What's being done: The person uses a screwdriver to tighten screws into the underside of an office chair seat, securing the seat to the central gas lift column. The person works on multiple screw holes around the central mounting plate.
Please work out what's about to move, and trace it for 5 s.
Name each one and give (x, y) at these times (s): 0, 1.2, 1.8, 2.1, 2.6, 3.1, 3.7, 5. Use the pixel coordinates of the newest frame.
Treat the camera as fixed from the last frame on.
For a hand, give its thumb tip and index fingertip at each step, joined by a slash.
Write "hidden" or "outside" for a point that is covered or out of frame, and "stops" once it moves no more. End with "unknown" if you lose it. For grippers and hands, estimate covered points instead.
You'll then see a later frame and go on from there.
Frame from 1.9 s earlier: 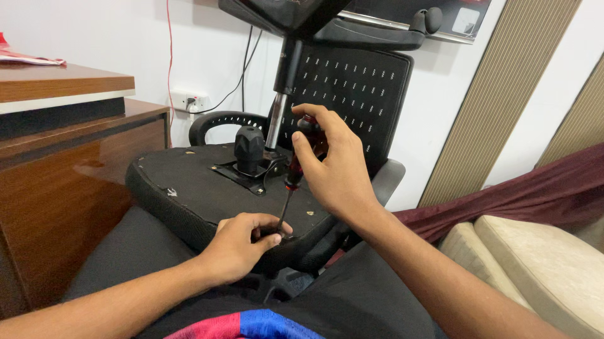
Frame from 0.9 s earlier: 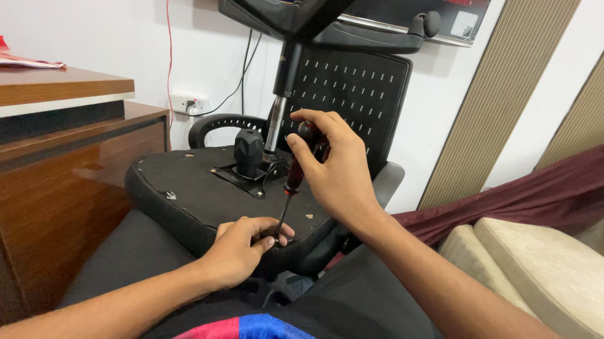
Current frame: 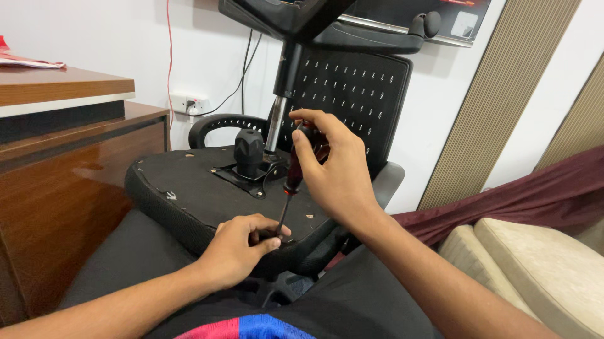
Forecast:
right hand: (296, 133)/(293, 112) (296, 140)/(297, 120) (297, 140)/(298, 117) (288, 142)/(291, 118) (306, 144)/(299, 115) (297, 144)/(296, 121) (304, 142)/(302, 120) (299, 142)/(301, 124)

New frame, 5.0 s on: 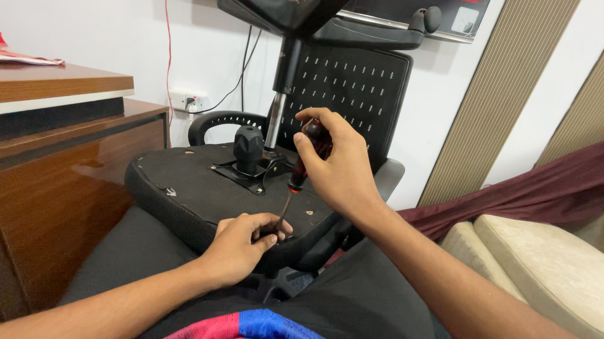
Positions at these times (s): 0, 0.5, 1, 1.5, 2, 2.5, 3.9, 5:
right hand: (299, 138)/(301, 120) (312, 140)/(305, 112) (298, 136)/(300, 115) (307, 137)/(302, 105) (300, 138)/(300, 109) (308, 134)/(300, 107) (294, 138)/(295, 113) (305, 133)/(299, 114)

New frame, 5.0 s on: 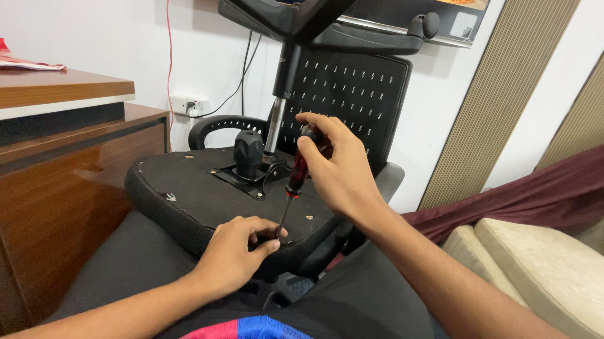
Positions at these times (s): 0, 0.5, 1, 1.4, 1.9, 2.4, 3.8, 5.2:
left hand: (277, 244)/(282, 228) (276, 243)/(285, 229) (273, 243)/(285, 235) (272, 243)/(287, 236) (269, 241)/(288, 239) (278, 244)/(282, 233) (272, 242)/(286, 237) (278, 244)/(284, 230)

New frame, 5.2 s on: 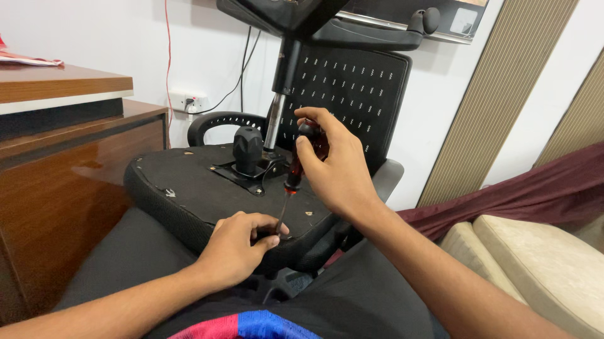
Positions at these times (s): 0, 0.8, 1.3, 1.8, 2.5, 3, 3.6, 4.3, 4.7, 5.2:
right hand: (300, 137)/(298, 110) (305, 139)/(300, 115) (304, 140)/(301, 116) (300, 141)/(301, 116) (309, 141)/(304, 115) (302, 140)/(301, 119) (307, 138)/(306, 114) (312, 145)/(304, 118) (297, 145)/(299, 120) (307, 141)/(303, 116)

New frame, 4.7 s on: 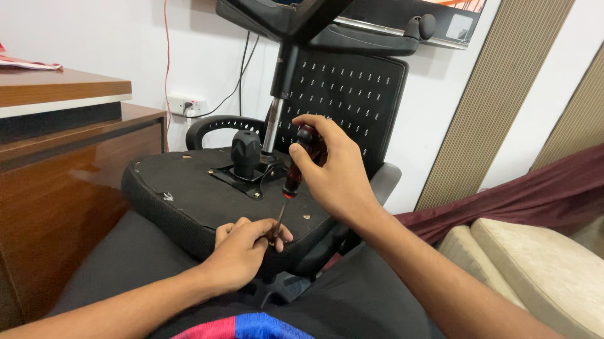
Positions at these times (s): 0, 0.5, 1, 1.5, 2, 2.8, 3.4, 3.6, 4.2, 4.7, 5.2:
right hand: (294, 149)/(297, 124) (305, 146)/(301, 120) (311, 143)/(303, 118) (301, 145)/(302, 126) (310, 144)/(304, 120) (308, 145)/(307, 124) (309, 145)/(306, 123) (304, 145)/(306, 125) (315, 149)/(306, 127) (301, 147)/(304, 129) (310, 149)/(304, 124)

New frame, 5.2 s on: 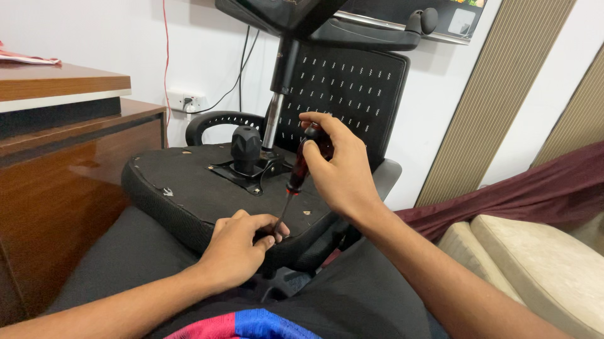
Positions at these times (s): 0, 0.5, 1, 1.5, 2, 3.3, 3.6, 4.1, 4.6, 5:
right hand: (310, 144)/(304, 119) (298, 140)/(301, 121) (306, 143)/(303, 116) (301, 143)/(301, 120) (314, 147)/(306, 122) (301, 142)/(301, 119) (312, 143)/(304, 118) (302, 143)/(302, 121) (305, 143)/(306, 119) (313, 143)/(305, 119)

